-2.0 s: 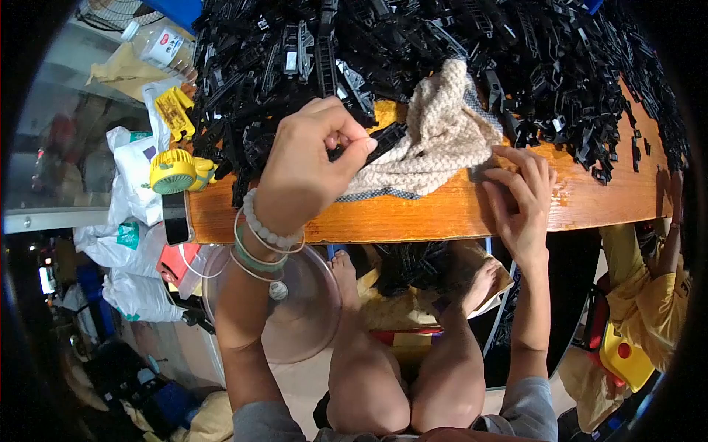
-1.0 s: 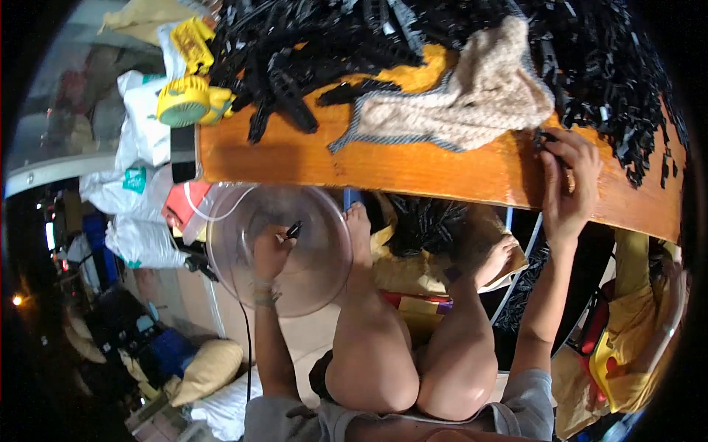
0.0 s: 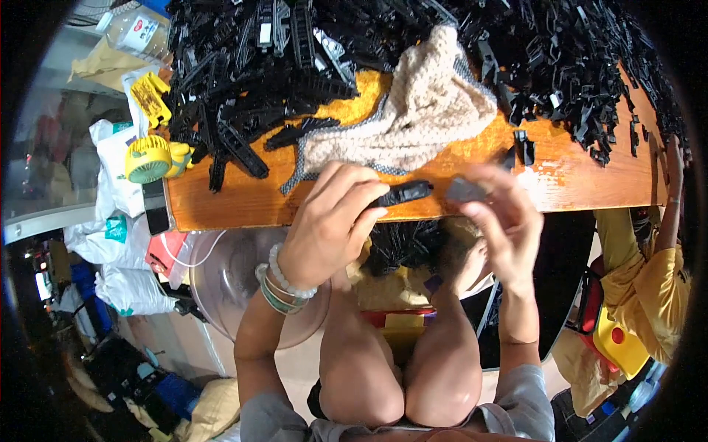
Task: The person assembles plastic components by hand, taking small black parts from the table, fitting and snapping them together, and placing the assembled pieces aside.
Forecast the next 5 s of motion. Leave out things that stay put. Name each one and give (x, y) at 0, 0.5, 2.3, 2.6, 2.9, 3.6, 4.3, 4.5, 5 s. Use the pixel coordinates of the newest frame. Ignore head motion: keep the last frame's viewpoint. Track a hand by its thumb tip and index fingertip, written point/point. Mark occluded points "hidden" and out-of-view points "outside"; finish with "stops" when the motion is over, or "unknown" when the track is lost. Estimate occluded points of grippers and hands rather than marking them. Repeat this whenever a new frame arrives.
cream knitted cloth with grey trim: (418, 113) (418, 113) (418, 113) (418, 113) (418, 113) (418, 113) (426, 106) (446, 74) (435, 71)
small black plastic clip: (469, 191) (410, 199) hidden hidden hidden hidden hidden hidden hidden
long black plastic base: hidden hidden (270, 271) (293, 267) (368, 238) (400, 199) hidden hidden hidden
small black plastic clip: (507, 160) (507, 160) (492, 160) (532, 166) (529, 180) (439, 204) hidden hidden hidden
small black plastic clip: (524, 148) (524, 148) (524, 148) (524, 148) (524, 148) (524, 148) (524, 148) (527, 148) (474, 154)
left hand: (377, 209)/(386, 184) (383, 209)/(391, 187) (270, 276)/(264, 267) (285, 266)/(277, 237) (365, 259)/(348, 224) (382, 204)/(385, 188) (410, 194)/(410, 158) (432, 118)/(425, 80) (334, 102)/(340, 76)
right hand: (460, 204)/(464, 167) (418, 210)/(414, 187) (496, 161)/(501, 139) (548, 174)/(544, 150) (532, 180)/(513, 145) (438, 219)/(441, 188) (440, 246)/(447, 204) (524, 168)/(534, 146) (484, 177)/(489, 168)

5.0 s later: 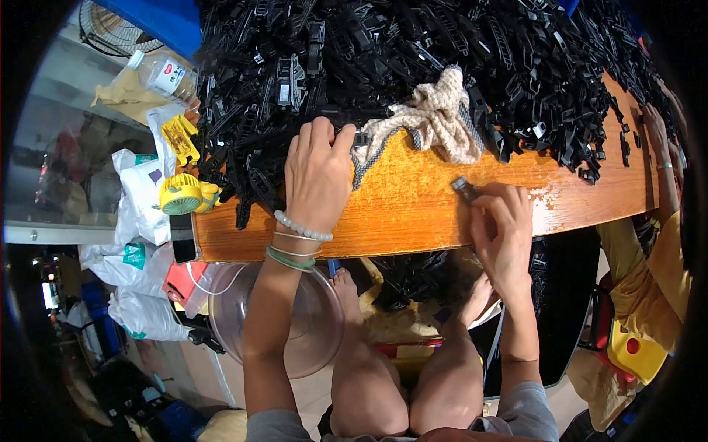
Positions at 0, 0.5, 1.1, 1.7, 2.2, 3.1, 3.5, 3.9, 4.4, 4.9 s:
cream knitted cloth with grey trim: (431, 119) (431, 119) (431, 119) (431, 119) (431, 119) (404, 119) stops
long black plastic base: (341, 131) (398, 223) (394, 227) (397, 227) hidden hidden hidden hidden hidden hidden
small black plastic clip: (466, 191) (450, 204) (414, 225) (416, 227) hidden hidden hidden hidden hidden hidden
small black plastic clip: hidden hidden hidden hidden hidden hidden hidden hidden (489, 242) (439, 248)
left hand: (344, 153)/(348, 130) (381, 231)/(384, 210) (393, 234)/(393, 218) (397, 235)/(399, 218) (454, 226)/(463, 192) (453, 235)/(474, 215) (489, 221)/(506, 204) (536, 111)/(532, 96) (396, 246)/(400, 227) (398, 249)/(402, 234)
right hand: (478, 211)/(481, 203) (465, 199)/(442, 183) (424, 233)/(424, 211) (424, 238)/(424, 218) (542, 87)/(555, 62) (438, 124)/(447, 76) (570, 208)/(590, 198) (517, 251)/(534, 231) (471, 247)/(488, 223) (439, 260)/(446, 233)

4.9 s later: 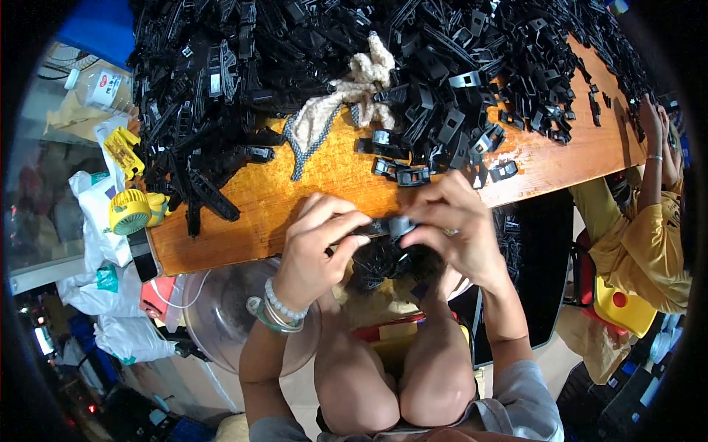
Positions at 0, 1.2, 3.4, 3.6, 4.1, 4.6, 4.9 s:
small black plastic clip: hidden hidden (393, 188) (411, 193) (370, 211) hidden hidden
long black plastic base: hidden hidden (253, 152) (253, 152) (253, 152) (253, 152) (300, 181)
left hand: (359, 235)/(361, 219) (323, 231)/(314, 215) (317, 242)/(326, 219) (317, 233)/(320, 209) (317, 228)/(319, 210) (285, 198)/(277, 173) (299, 191)/(298, 175)
right hand: (406, 242)/(409, 212) (380, 226)/(384, 196) (396, 199)/(399, 182) (421, 187)/(401, 167) (370, 223)/(369, 198) (384, 223)/(382, 202) (404, 154)/(400, 135)

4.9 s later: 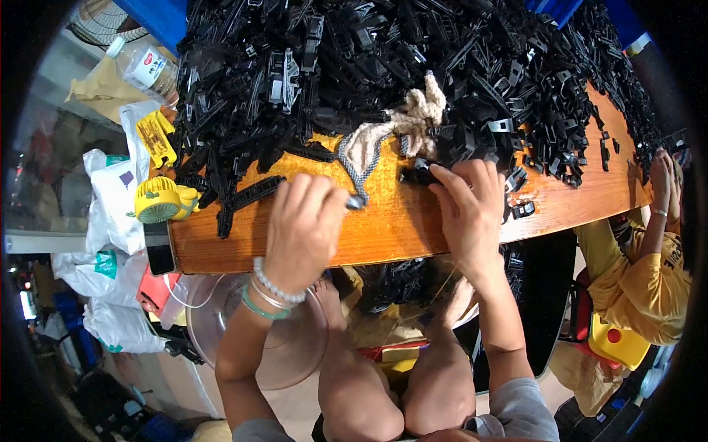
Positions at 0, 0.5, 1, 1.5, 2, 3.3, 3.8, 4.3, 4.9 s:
long black plastic base: (337, 199) (370, 235) (368, 237) (351, 235) (377, 231) hidden hidden hidden hidden
small black plastic clip: (429, 167) (400, 199) hidden hidden hidden hidden hidden hidden hidden
small black plastic clip: hidden hidden hidden hidden hidden hidden (396, 205) (393, 228) (375, 231)
left hand: (336, 209)/(339, 193) (352, 247)/(349, 230) (356, 244)/(351, 229) (361, 245)/(355, 228) (362, 241)/(360, 226) (339, 222)/(331, 191) (352, 237)/(346, 245) (335, 243)/(331, 230) (349, 243)/(348, 232)
right hand: (438, 186)/(437, 168) (409, 210)/(411, 189) (398, 237)/(396, 224) (366, 226)/(360, 216) (400, 196)/(421, 195) (402, 267)/(399, 240) (407, 213)/(408, 187) (391, 237)/(380, 210) (385, 242)/(381, 221)

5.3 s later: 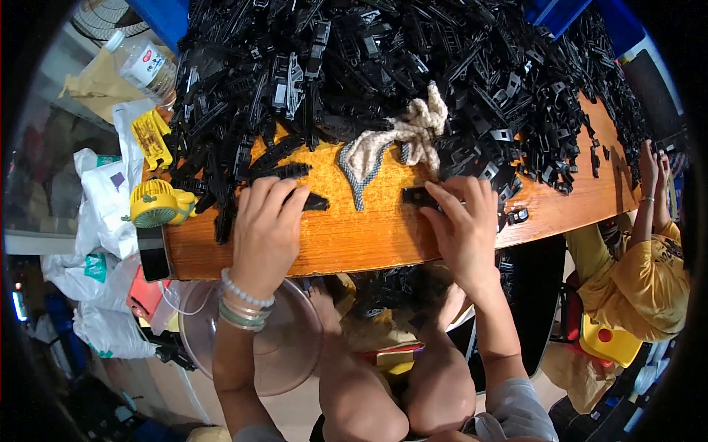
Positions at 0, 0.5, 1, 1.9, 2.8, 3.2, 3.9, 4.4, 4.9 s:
long black plastic base: (301, 199) (362, 242) (357, 241) hidden hidden hidden hidden hidden hidden
small black plastic clip: (419, 197) (406, 235) (377, 241) hidden hidden hidden hidden hidden hidden
long black plastic base: (256, 217) (256, 217) (256, 217) (325, 208) (363, 242) (363, 259) hidden hidden hidden
small black plastic clip: hidden hidden hidden (439, 217) (394, 242) (384, 256) hidden hidden hidden
long black plastic base: (282, 171) (282, 171) (282, 171) (282, 171) (282, 171) (282, 171) (331, 233) (265, 314) (290, 310)
left hand: (296, 212)/(301, 188) (345, 249)/(341, 231) (352, 251)/(351, 234) (321, 223)/(327, 208) (349, 250)/(351, 235) (350, 250)/(345, 218) (320, 241)/(321, 213) (269, 334)/(250, 313) (290, 320)/(267, 278)
right hand: (427, 211)/(429, 188) (409, 240)/(409, 214) (383, 251)/(381, 227) (447, 221)/(436, 206) (398, 254)/(396, 230) (390, 274)/(382, 252) (476, 160)/(473, 131) (469, 152)/(473, 133) (463, 200)/(445, 183)

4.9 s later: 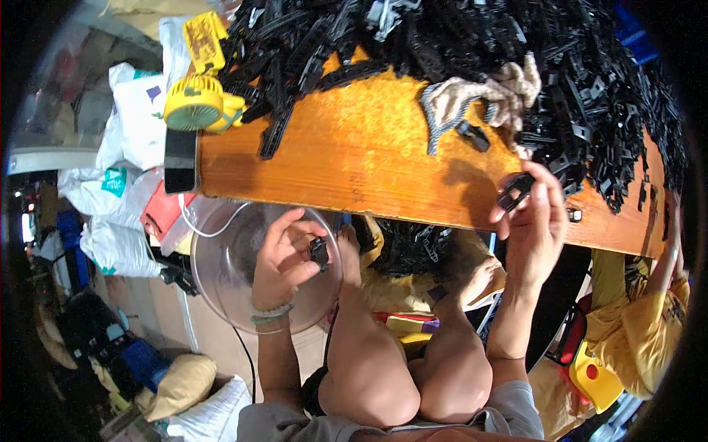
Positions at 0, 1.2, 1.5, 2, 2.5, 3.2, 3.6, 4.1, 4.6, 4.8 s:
long black plastic base: (319, 253) (410, 187) (419, 187) (422, 230) hidden hidden hidden hidden hidden hidden
small black plastic clip: (515, 192) (444, 189) (449, 192) (439, 227) hidden hidden hidden hidden hidden hidden
long black plastic base: (275, 130) (275, 130) (275, 130) (275, 130) (300, 139) (267, 260) (285, 231) (370, 176) (396, 186) (398, 188)
small black plastic clip: (473, 136) (473, 136) (473, 136) (473, 136) (462, 139) (485, 165) (506, 176) (462, 189) (429, 192) (422, 191)
left hand: (314, 264)/(299, 214) (402, 196)/(399, 176) (404, 196)/(402, 177) (400, 207)/(385, 170) (296, 156)/(284, 151) (268, 262)/(266, 260) (303, 243)/(291, 238) (351, 181)/(365, 154) (384, 192)/(387, 169) (397, 210)/(399, 173)
right hand: (534, 179)/(518, 156) (447, 190)/(444, 166) (452, 208)/(455, 183) (448, 232)/(452, 205) (471, 156)/(476, 141) (492, 178)/(506, 147) (501, 189)/(499, 154) (453, 210)/(461, 181) (436, 204)/(436, 179) (430, 207)/(429, 184)

